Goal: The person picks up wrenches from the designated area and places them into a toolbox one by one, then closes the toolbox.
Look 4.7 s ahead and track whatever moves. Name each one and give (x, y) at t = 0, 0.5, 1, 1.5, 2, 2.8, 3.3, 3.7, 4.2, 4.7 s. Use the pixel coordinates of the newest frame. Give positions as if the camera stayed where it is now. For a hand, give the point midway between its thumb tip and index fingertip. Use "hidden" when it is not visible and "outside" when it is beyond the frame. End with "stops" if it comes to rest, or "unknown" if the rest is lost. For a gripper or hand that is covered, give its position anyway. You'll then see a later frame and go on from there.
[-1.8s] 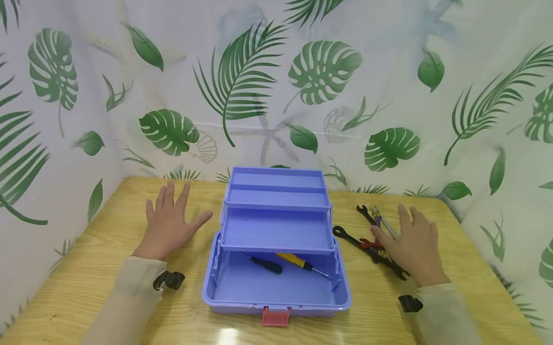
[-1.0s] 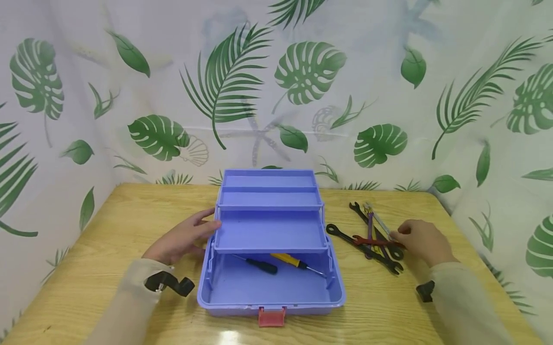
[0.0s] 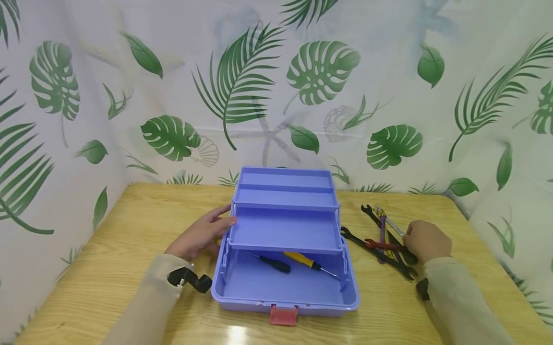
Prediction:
silver open-end wrench: (395, 226) (397, 224) (402, 219) (402, 224) (404, 228) (404, 226) (403, 226) (404, 227) (403, 211) (390, 199)
right hand: (406, 235) (412, 237) (414, 227) (409, 227) (408, 233) (410, 230) (408, 230) (410, 231) (407, 214) (395, 203)

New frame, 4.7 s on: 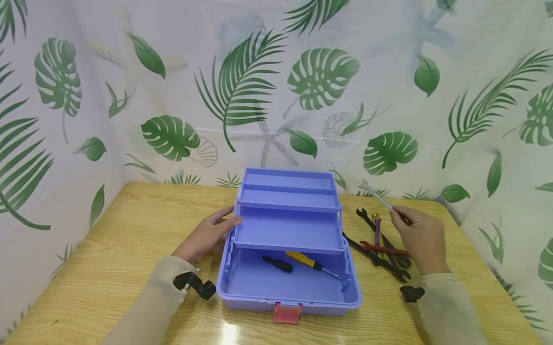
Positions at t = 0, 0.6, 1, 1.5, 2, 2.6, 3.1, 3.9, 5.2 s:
silver open-end wrench: (385, 203) (372, 202) (368, 203) (364, 204) (360, 207) (347, 212) (331, 219) (312, 233) (302, 240)
right hand: (390, 207) (383, 208) (380, 208) (377, 207) (371, 209) (362, 214) (349, 219) (332, 230) (356, 214)

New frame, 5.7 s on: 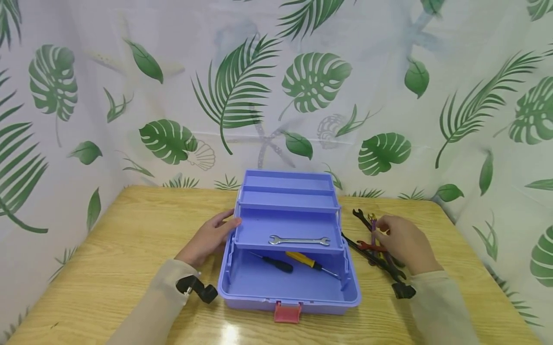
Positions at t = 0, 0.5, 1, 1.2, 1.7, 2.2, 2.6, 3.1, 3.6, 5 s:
black combination wrench: (369, 255) (369, 255) (369, 255) (372, 256) (373, 248) (378, 244) (376, 250) (376, 250) (373, 253) (375, 237)
right hand: (374, 228) (384, 229) (370, 236) (365, 242) (370, 242) (377, 237) (382, 229) (393, 250) (389, 273) (386, 245)

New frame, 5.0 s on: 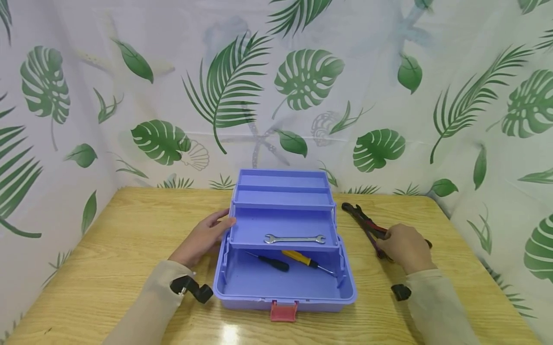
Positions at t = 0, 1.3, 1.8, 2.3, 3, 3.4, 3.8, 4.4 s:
black combination wrench: (371, 234) (376, 226) (379, 219) (373, 202) (367, 196) (359, 198) (343, 201) (330, 211)
right hand: (382, 242) (383, 233) (383, 225) (380, 208) (378, 205) (375, 205) (363, 207) (354, 213)

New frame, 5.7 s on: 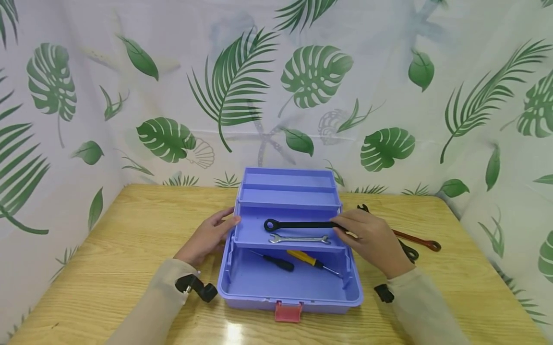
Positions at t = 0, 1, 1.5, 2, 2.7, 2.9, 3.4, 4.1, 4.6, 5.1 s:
black combination wrench: (311, 225) (294, 230) stops
right hand: (335, 221) (322, 227) (331, 223) (381, 218) (385, 244) (385, 246) (386, 245) (383, 244) (385, 253) (384, 244)

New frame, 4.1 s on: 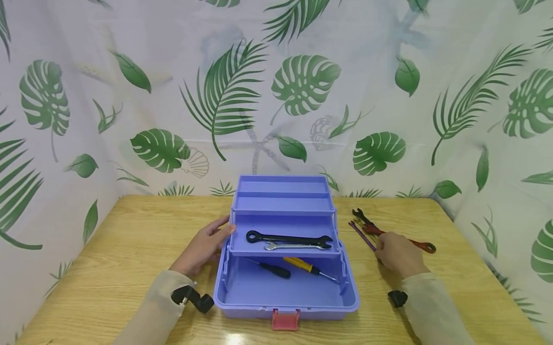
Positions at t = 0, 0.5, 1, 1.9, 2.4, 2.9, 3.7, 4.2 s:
purple wrench: (367, 241) (367, 244) (363, 239) (369, 233) (372, 220) (372, 215) stops
right hand: (378, 247) (381, 256) (379, 246) (379, 240) (380, 227) stops

